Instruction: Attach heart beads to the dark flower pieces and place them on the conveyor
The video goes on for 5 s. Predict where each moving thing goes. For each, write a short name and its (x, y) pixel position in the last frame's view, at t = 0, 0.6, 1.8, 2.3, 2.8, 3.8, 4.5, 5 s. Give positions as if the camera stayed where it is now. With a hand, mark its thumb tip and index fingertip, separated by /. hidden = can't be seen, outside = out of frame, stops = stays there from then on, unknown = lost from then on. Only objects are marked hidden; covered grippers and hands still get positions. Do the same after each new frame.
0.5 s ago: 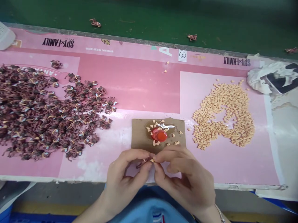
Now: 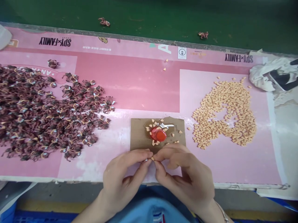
white fan cord: hidden (174, 81) (174, 81) (157, 59) hidden hidden outside outside
dark flower piece: (146, 160) (139, 155) (146, 122) hidden hidden (294, 18) stops
dark flower piece: hidden hidden outside outside outside (53, 42) hidden hidden
beige heart bead: (152, 159) (166, 143) hidden hidden hidden hidden hidden hidden
left hand: (143, 159)/(147, 156) (137, 157)/(139, 157) (146, 118)/(138, 118) (123, 8)/outside (143, 27)/(141, 18) (69, 58)/(67, 53) outside (78, 43)/(86, 43)
right hand: (161, 155)/(170, 172) (173, 139)/(174, 151) (176, 140)/(164, 132) (169, 59)/(172, 54) unknown

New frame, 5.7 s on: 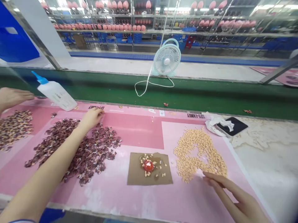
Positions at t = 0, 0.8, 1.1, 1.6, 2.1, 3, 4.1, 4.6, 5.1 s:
dark flower piece: hidden (132, 161) (134, 170) (138, 184) (142, 190) (140, 190) (132, 182) (141, 206) (142, 203)
beige heart bead: hidden hidden hidden hidden (152, 188) (155, 178) (155, 173) (145, 196) (141, 192)
left hand: (108, 116)/(107, 113) (121, 164)/(121, 163) (133, 180)/(135, 181) (136, 186)/(141, 188) (145, 187)/(151, 192) (146, 186)/(150, 185) (127, 171)/(134, 179) (138, 185)/(137, 197) (141, 180)/(136, 195)
right hand: (210, 187)/(202, 178) (198, 184)/(196, 184) (198, 180)/(196, 188) (198, 177)/(195, 184) (157, 189)/(160, 207) (158, 178)/(162, 187) (160, 172)/(163, 183) (148, 191)/(156, 213) (149, 206)/(142, 217)

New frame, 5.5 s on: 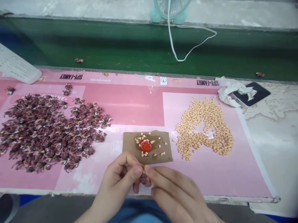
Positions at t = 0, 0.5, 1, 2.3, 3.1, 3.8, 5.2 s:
white fan cord: (180, 60) (180, 60) (180, 60) hidden hidden hidden outside
left hand: (145, 165)/(138, 176) (150, 68)/(148, 66) (109, 64)/(105, 58) unknown
right hand: (160, 190)/(149, 194) (217, 160)/(213, 155) unknown

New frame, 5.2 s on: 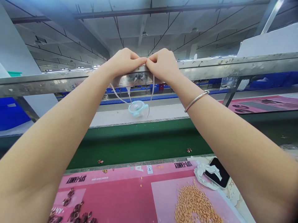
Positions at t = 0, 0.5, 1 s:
left hand: (142, 61)/(137, 72) (142, 65)/(143, 66) unknown
right hand: (147, 63)/(149, 72) (149, 65)/(146, 69) (172, 77)/(164, 82)

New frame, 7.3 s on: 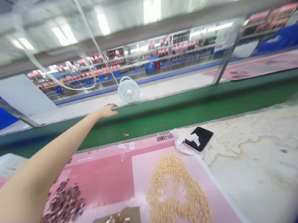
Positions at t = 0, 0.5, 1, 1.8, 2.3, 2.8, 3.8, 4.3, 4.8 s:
white fan cord: (74, 89) (82, 22) (95, 30) (93, 29) (105, 130) (77, 130) (75, 117) (75, 117) (70, 116)
left hand: (119, 109)/(117, 106) (49, 43)/(45, 22) (51, 39)/(51, 32) (48, 49)/(50, 51) (77, 125)/(78, 123) unknown

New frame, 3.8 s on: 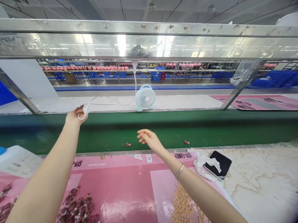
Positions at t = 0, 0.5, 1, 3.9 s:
white fan cord: (85, 113) (85, 112) (82, 111) (93, 157)
left hand: (74, 102)/(81, 103) (69, 102)/(75, 103) (67, 94)/(76, 95) (102, 139)/(95, 132)
right hand: (137, 133)/(137, 132) (139, 124)/(140, 124) (138, 139)/(139, 137) (195, 127)/(196, 127)

